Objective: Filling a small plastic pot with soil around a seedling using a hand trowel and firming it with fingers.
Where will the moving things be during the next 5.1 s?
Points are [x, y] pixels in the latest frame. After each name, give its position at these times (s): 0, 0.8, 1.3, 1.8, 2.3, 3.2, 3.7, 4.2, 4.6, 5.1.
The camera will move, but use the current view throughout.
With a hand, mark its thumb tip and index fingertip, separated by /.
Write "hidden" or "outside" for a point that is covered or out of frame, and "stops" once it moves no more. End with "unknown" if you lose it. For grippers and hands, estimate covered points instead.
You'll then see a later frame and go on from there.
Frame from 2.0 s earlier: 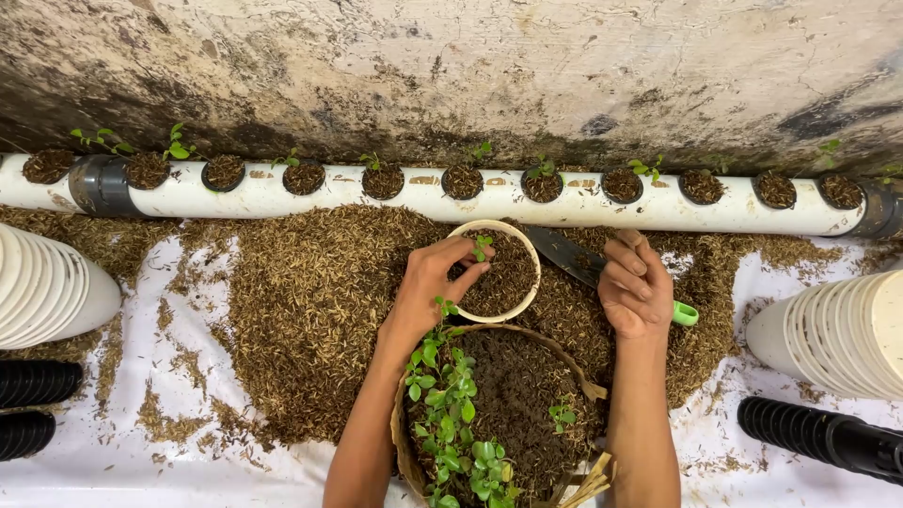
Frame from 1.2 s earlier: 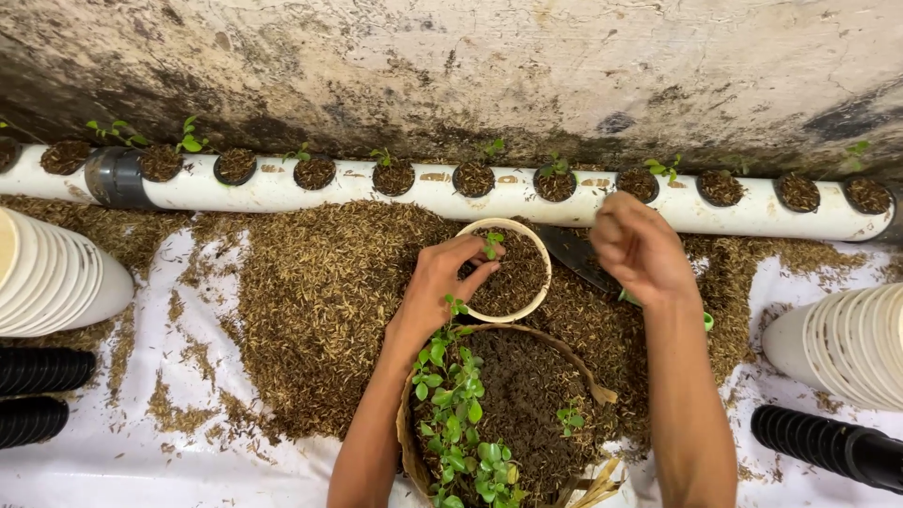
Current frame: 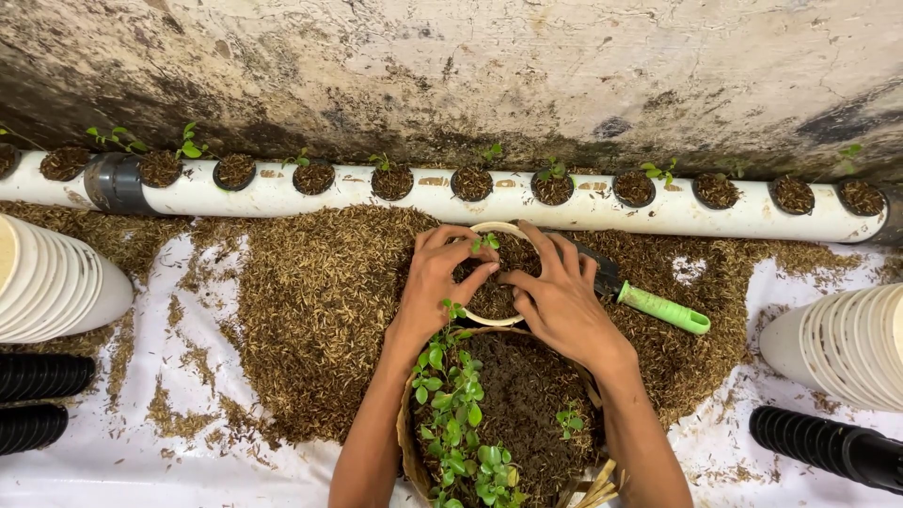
hand trowel with dark blade and green handle: [610, 284] [610, 284] [610, 284] [610, 284] [610, 284] [610, 284] [610, 284] [610, 287] [726, 303] [675, 279]
left hand: [492, 264]/[492, 260] [499, 274]/[495, 267] [500, 275]/[497, 270] [465, 263]/[465, 250] [499, 294]/[497, 245] [477, 281]/[482, 263] [478, 268]/[486, 260] [451, 261]/[474, 236] stops
right hand: [521, 295]/[504, 291] [538, 306]/[508, 299] [529, 287]/[512, 275] [515, 287]/[510, 268] [520, 285]/[496, 252] [527, 286]/[506, 276] [566, 261]/[552, 250] [620, 317]/[627, 305] [758, 336]/[765, 308] [701, 306]/[705, 275]

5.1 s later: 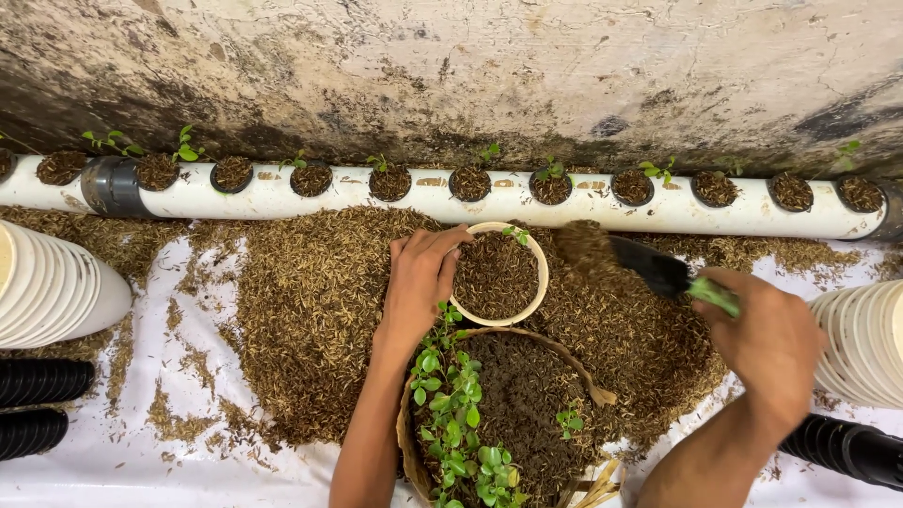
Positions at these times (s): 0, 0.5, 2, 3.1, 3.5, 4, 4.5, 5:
hand trowel with dark blade and green handle: [674, 278] [643, 261] [675, 267] [629, 260] [624, 251] [577, 244] [667, 258] [627, 254]
left hand: [447, 261]/[470, 239] [452, 259]/[469, 237] [446, 280]/[451, 280] [444, 277]/[451, 248] [445, 258]/[452, 240] [446, 265]/[451, 243] [443, 266]/[445, 236] [441, 263]/[446, 235]
right hand: [701, 303]/[705, 272] [647, 277]/[664, 255] [697, 265]/[697, 257] [631, 263]/[642, 259] [624, 260]/[643, 251] [583, 255]/[599, 252] [677, 262]/[698, 251] [648, 265]/[632, 245]

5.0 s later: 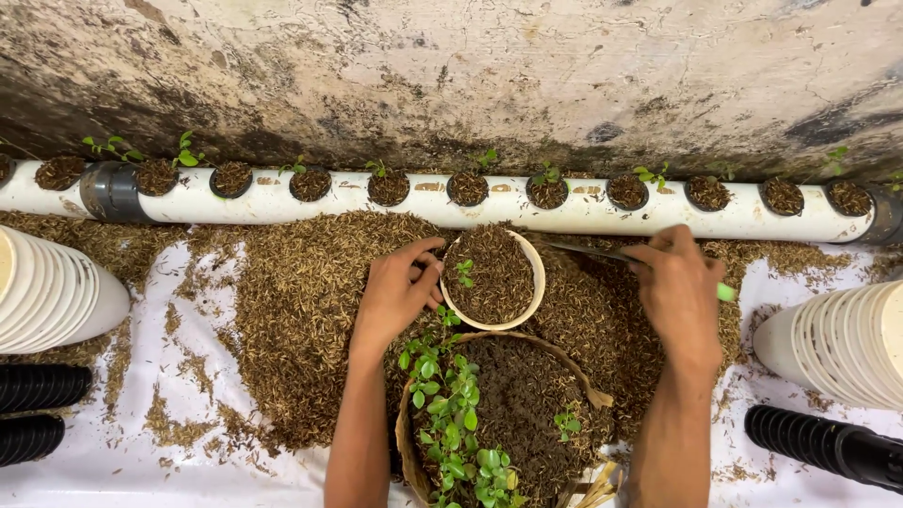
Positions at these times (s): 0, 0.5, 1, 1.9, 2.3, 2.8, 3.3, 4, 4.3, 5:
hand trowel with dark blade and green handle: [621, 258] [634, 265] [637, 261] [631, 258] [580, 253] [582, 251] [664, 287] [637, 267] [633, 269] [629, 263]
left hand: [438, 268]/[443, 240] [442, 283]/[446, 248] [440, 276]/[444, 241] [439, 268]/[443, 244] [442, 275]/[443, 243] [447, 277]/[454, 245] [492, 277]/[489, 262] [438, 264]/[446, 232] [439, 301]/[452, 252] [490, 296]/[497, 271]
right hand: [642, 269]/[626, 249] [644, 275]/[637, 255] [653, 274]/[651, 254] [636, 268]/[653, 267] [585, 265]/[603, 261] [584, 262]/[603, 264] [674, 304]/[701, 272] [653, 274]/[660, 263] [644, 273]/[654, 275] [636, 273]/[648, 263]

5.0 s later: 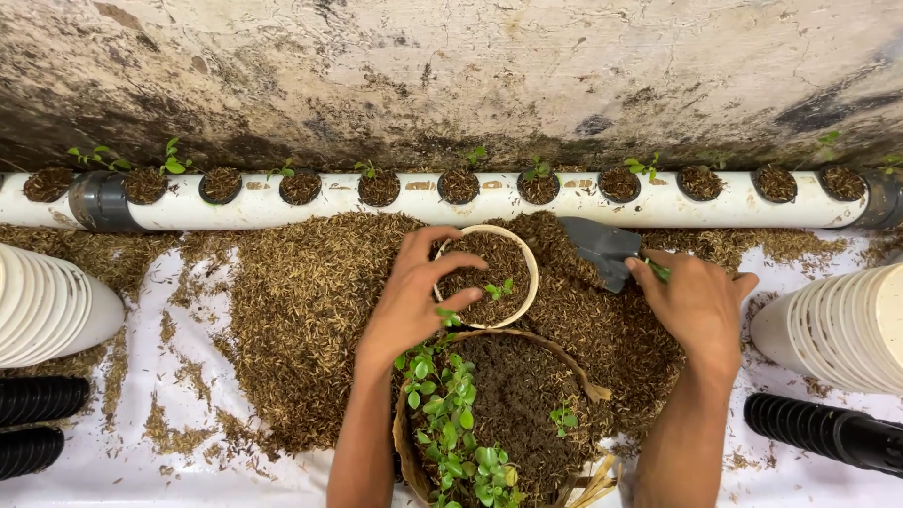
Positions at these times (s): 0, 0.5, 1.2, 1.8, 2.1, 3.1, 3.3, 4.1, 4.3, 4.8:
hand trowel with dark blade and green handle: [622, 255] [598, 256] [650, 264] [621, 257] [617, 259] [623, 242] [636, 259] [620, 252] [616, 255] [612, 265]
left hand: [482, 294]/[489, 268] [484, 280]/[478, 265] [424, 266]/[440, 237] [431, 297]/[440, 254] [477, 292]/[484, 263] [430, 281]/[440, 246] [429, 298]/[433, 255] [430, 268]/[438, 241] [437, 310]/[438, 254] [431, 287]/[436, 250]
right hand: [629, 265]/[641, 255] [606, 268]/[630, 240] [663, 268]/[675, 260] [629, 260]/[637, 253] [621, 267]/[629, 260] [634, 257]/[642, 257] [650, 276]/[660, 268] [632, 263]/[630, 245] [631, 268]/[628, 250] [624, 279]/[626, 269]

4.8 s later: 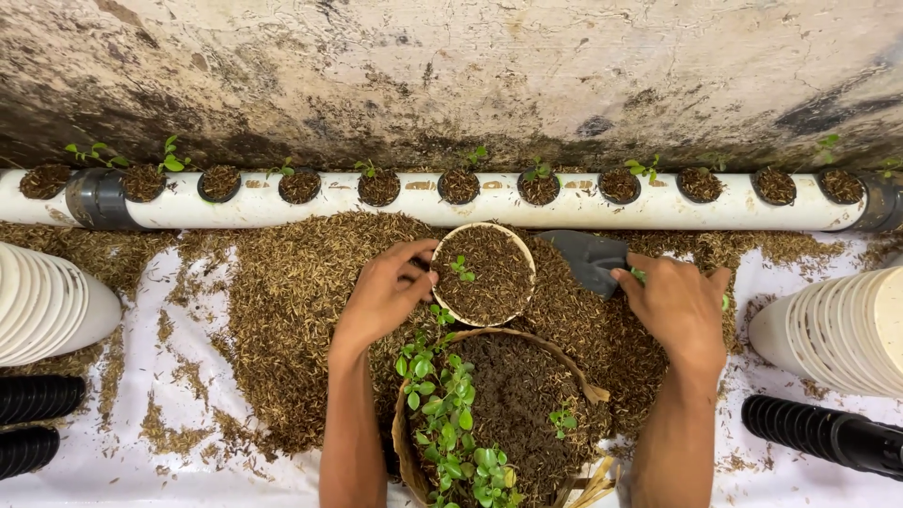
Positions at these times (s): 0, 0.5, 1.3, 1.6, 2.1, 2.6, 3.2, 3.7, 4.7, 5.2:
hand trowel with dark blade and green handle: [611, 265] [582, 262] [622, 258] [604, 261] [591, 249] [584, 267] [584, 269] [578, 293] [582, 252] [626, 262]
left hand: [431, 287]/[436, 250] [429, 288]/[441, 239] [428, 268]/[438, 233] [429, 270]/[436, 238] [428, 269]/[430, 245] [432, 275]/[432, 253] [430, 275]/[437, 249] [429, 274]/[437, 251] [433, 287]/[436, 237] [438, 289]/[437, 238]
right hand: [623, 280]/[625, 270] [588, 271]/[602, 254] [634, 261]/[634, 257] [610, 279]/[615, 266] [598, 261]/[613, 248] [597, 281]/[607, 272] [596, 281]/[602, 270] [586, 300]/[591, 284] [593, 263]/[599, 252] [638, 265]/[643, 275]

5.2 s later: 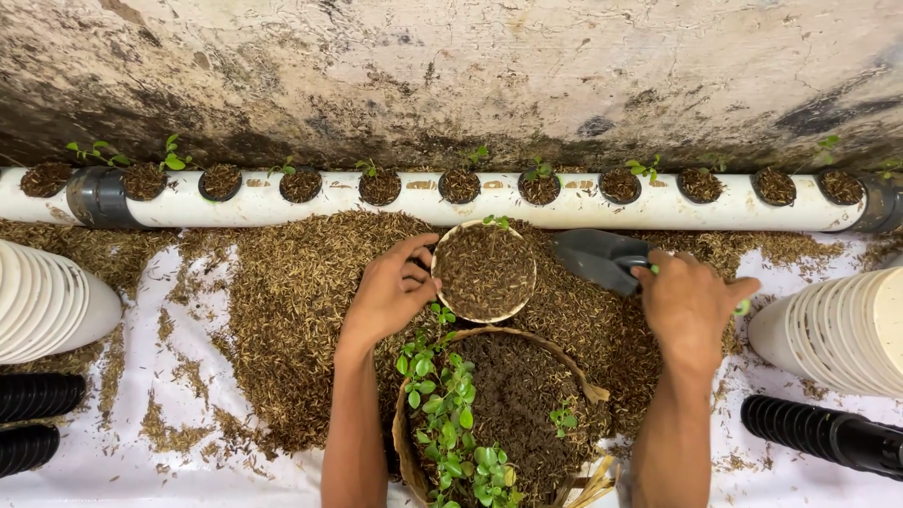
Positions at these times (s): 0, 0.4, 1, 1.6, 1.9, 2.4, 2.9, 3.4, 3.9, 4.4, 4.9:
hand trowel with dark blade and green handle: [626, 262] [606, 261] [605, 252] [563, 248] [603, 245] [611, 264] [597, 247] [574, 247] [618, 254] [612, 261] [610, 263]
left hand: [438, 289]/[438, 238] [436, 284]/[442, 245] [493, 281]/[495, 272] [488, 276]/[488, 271] [473, 274]/[481, 252] [430, 272]/[438, 242] [429, 270]/[436, 248] [430, 275]/[435, 248] [442, 311]/[443, 242] [440, 303]/[437, 247] [429, 286]/[433, 253]
right hand: [638, 266]/[643, 276] [615, 281]/[621, 272] [614, 268]/[623, 253] [569, 258]/[583, 254] [611, 255]/[626, 250] [618, 273]/[620, 263] [607, 257]/[621, 247] [581, 260]/[592, 255] [630, 268]/[637, 256] [625, 271]/[622, 263] [623, 283]/[631, 268]

